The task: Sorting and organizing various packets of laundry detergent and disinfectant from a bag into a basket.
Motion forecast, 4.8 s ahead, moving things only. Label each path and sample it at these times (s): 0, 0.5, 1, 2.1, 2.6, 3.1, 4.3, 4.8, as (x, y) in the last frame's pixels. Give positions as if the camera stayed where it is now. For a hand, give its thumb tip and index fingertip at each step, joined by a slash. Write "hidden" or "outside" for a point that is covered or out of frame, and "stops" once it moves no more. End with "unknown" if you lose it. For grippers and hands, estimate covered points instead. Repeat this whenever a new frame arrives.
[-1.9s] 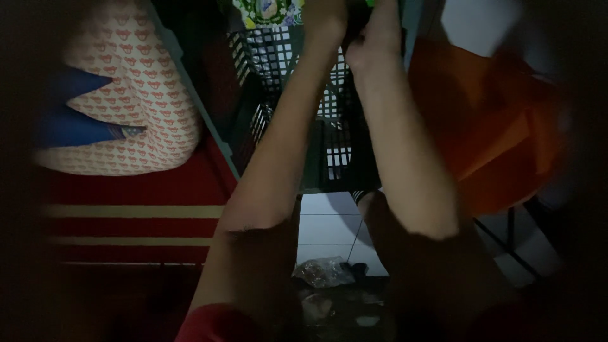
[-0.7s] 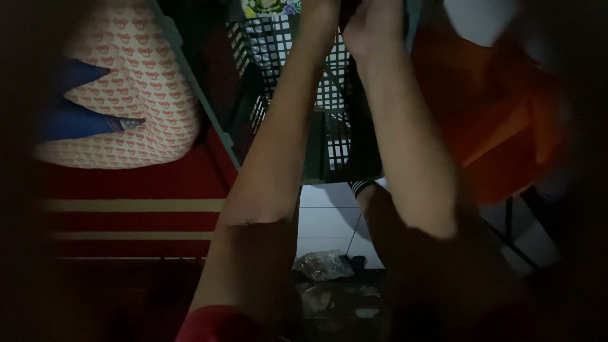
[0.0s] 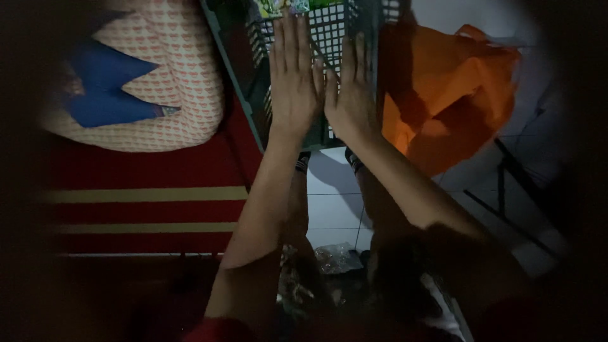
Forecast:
strip of red liquid detergent sachets: hidden (457, 112) (457, 112) (457, 112) hidden hidden (442, 234) outside
left hand: (317, 54)/(299, 19) (325, 124)/(311, 85) (350, 159)/(354, 116) (373, 126)/(407, 106) (371, 116)/(401, 101) (368, 119)/(401, 102) (404, 185)/(400, 181) outside
right hand: (330, 69)/(350, 38) (340, 128)/(364, 87) (362, 172)/(396, 144) (385, 102)/(381, 92) (396, 86)/(387, 77) (389, 92)/(379, 81) (424, 247)/(412, 236) outside

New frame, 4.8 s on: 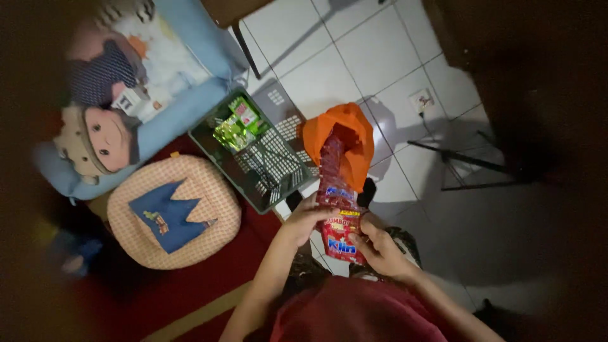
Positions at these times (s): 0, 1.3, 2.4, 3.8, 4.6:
strip of red liquid detergent sachets: (338, 209) (281, 121) outside (208, 70) (242, 89)
left hand: (337, 211)/(339, 193) (151, 158)/(98, 161) (124, 88)/(186, 78) (142, 80)/(165, 43) (108, 119)/(121, 43)
right hand: (352, 238)/(345, 229) (315, 118)/(286, 74) outside outside (279, 61)/(266, 35)

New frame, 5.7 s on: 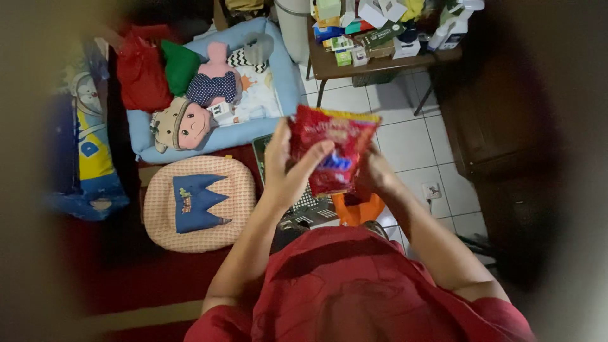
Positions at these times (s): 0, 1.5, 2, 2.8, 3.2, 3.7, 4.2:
strip of red liquid detergent sachets: (333, 152) (326, 167) (326, 164) (336, 166) (331, 159) (319, 157) (325, 163)
left hand: (326, 145)/(314, 122) (312, 153)/(296, 137) (319, 149)/(306, 132) (312, 164)/(318, 174) (304, 156)/(322, 163) (302, 161)/(304, 160) (313, 167)/(311, 166)
right hand: (362, 149)/(345, 136) (346, 163)/(336, 153) (363, 152)/(342, 150) (339, 143)/(339, 143) (327, 148)/(332, 143) (312, 155)/(323, 142) (323, 169)/(329, 156)

